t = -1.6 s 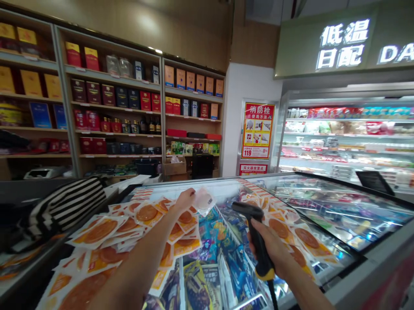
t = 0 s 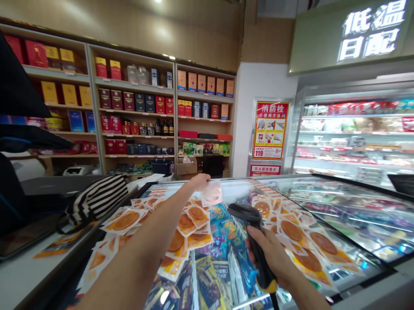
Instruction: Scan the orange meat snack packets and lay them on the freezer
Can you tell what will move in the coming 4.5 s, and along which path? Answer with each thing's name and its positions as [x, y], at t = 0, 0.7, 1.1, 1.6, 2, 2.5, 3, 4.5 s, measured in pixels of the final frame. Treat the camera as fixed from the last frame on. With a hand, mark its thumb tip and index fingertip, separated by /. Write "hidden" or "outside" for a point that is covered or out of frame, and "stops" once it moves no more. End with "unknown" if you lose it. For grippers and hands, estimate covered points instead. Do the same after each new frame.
black and yellow barcode scanner: [254, 237] [288, 227] [317, 233] [325, 239] [300, 232] [257, 250] [255, 234] [296, 234]
orange meat snack packet: [212, 193] [205, 185] [199, 192] [193, 200] [193, 200] hidden hidden hidden
orange meat snack packet: [275, 240] [275, 240] [275, 240] [278, 241] [250, 213] [218, 202] [199, 194] hidden
left hand: [205, 183]/[210, 184] [201, 187]/[202, 186] [189, 197]/[195, 197] [282, 242]/[277, 235] [245, 207]/[243, 209] [211, 194]/[210, 195] [196, 196]/[199, 194] [267, 242]/[267, 234]
right hand: [249, 226]/[249, 241] [282, 217]/[282, 228] [310, 221]/[312, 233] [318, 226]/[318, 236] [296, 221]/[295, 231] [256, 233]/[250, 253] [252, 220]/[251, 233] [293, 221]/[291, 231]

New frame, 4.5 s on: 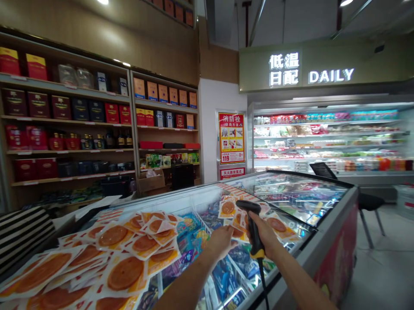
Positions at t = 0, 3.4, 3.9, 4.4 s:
black and yellow barcode scanner: [253, 224] [246, 236] [254, 230] hidden
orange meat snack packet: [230, 245] [203, 203] [170, 224] hidden
left hand: [234, 240]/[234, 233] [195, 212]/[198, 209] [171, 225]/[181, 222] [201, 225]/[205, 219]
right hand: [249, 213]/[249, 222] [243, 222]/[242, 233] [250, 217]/[250, 228] unknown

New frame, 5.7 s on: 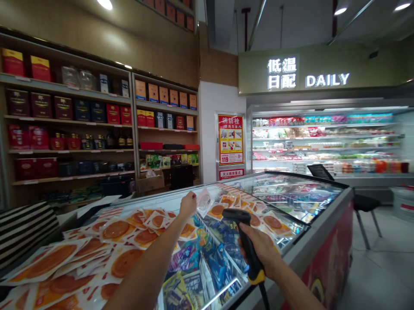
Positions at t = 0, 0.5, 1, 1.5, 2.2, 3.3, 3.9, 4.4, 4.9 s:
black and yellow barcode scanner: [245, 239] [239, 238] [227, 232] [228, 224] [246, 219] [238, 225] [234, 221] [250, 218] [274, 222]
orange meat snack packet: [203, 199] [199, 203] [190, 200] [154, 203] [142, 236] [142, 236] [142, 236] hidden hidden
orange meat snack packet: hidden hidden hidden hidden hidden [203, 199] [188, 204] [152, 228] [144, 235]
left hand: [194, 198]/[196, 199] [186, 195]/[188, 196] [179, 192]/[182, 194] [143, 196]/[147, 196] [187, 201]/[186, 194] [194, 204]/[197, 198] [177, 204]/[182, 200] [163, 212]/[169, 213] [228, 220]/[230, 215]
right hand: [242, 223]/[241, 238] [235, 222]/[233, 234] [223, 218]/[222, 229] [224, 211]/[225, 224] [242, 208]/[242, 217] [237, 212]/[233, 220] [232, 208]/[229, 216] [247, 207]/[245, 216] [270, 212]/[269, 219]

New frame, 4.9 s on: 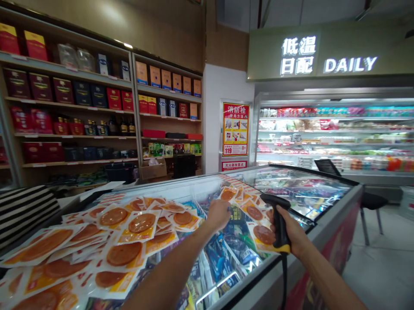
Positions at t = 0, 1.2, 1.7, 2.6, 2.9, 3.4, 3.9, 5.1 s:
black and yellow barcode scanner: [279, 219] [253, 229] [242, 231] [231, 225] [241, 216] [221, 213] [180, 207] hidden
orange meat snack packet: hidden [211, 198] [199, 198] [192, 196] [181, 210] [141, 224] stops
left hand: [229, 212]/[231, 207] [197, 196]/[201, 198] [188, 190]/[191, 191] [185, 186]/[188, 185] [173, 210]/[180, 206] [187, 220]/[191, 216] [179, 198]/[185, 211] unknown
right hand: [276, 208]/[273, 215] [250, 213]/[247, 227] [236, 216]/[236, 231] [226, 213]/[226, 227] [236, 204]/[235, 215] [220, 201]/[218, 210] [215, 206]/[223, 196] unknown

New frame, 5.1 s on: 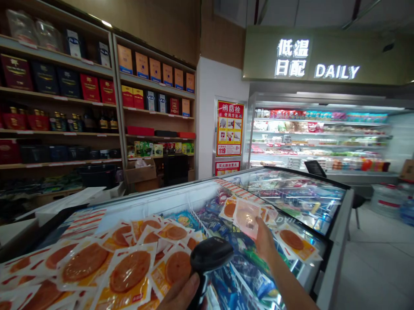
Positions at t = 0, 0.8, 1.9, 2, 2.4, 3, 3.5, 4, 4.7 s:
black and yellow barcode scanner: hidden [167, 260] [138, 245] [140, 247] [156, 257] [170, 264] [178, 267] [124, 248] [130, 246]
orange meat snack packet: [230, 209] [230, 209] [230, 209] [230, 209] [233, 208] [236, 209] [235, 211] [200, 226] [175, 236]

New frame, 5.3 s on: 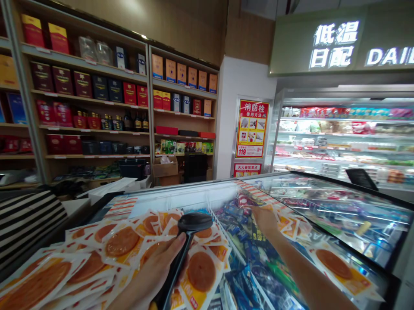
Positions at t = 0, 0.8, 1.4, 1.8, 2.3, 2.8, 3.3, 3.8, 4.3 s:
black and yellow barcode scanner: [185, 244] [202, 266] [201, 261] [216, 267] [216, 268] [160, 234] [146, 232] [157, 233] [186, 243]
orange meat snack packet: [256, 215] [258, 222] [263, 221] [266, 221] [266, 219] [236, 227] [192, 239] [199, 235] [199, 235]
left hand: [187, 233]/[189, 258] [204, 253]/[211, 286] [205, 246]/[208, 278] [220, 252]/[224, 277] [215, 247]/[222, 273] [173, 222]/[169, 237] [159, 218]/[153, 236] [168, 218]/[163, 234] [189, 229]/[189, 251]

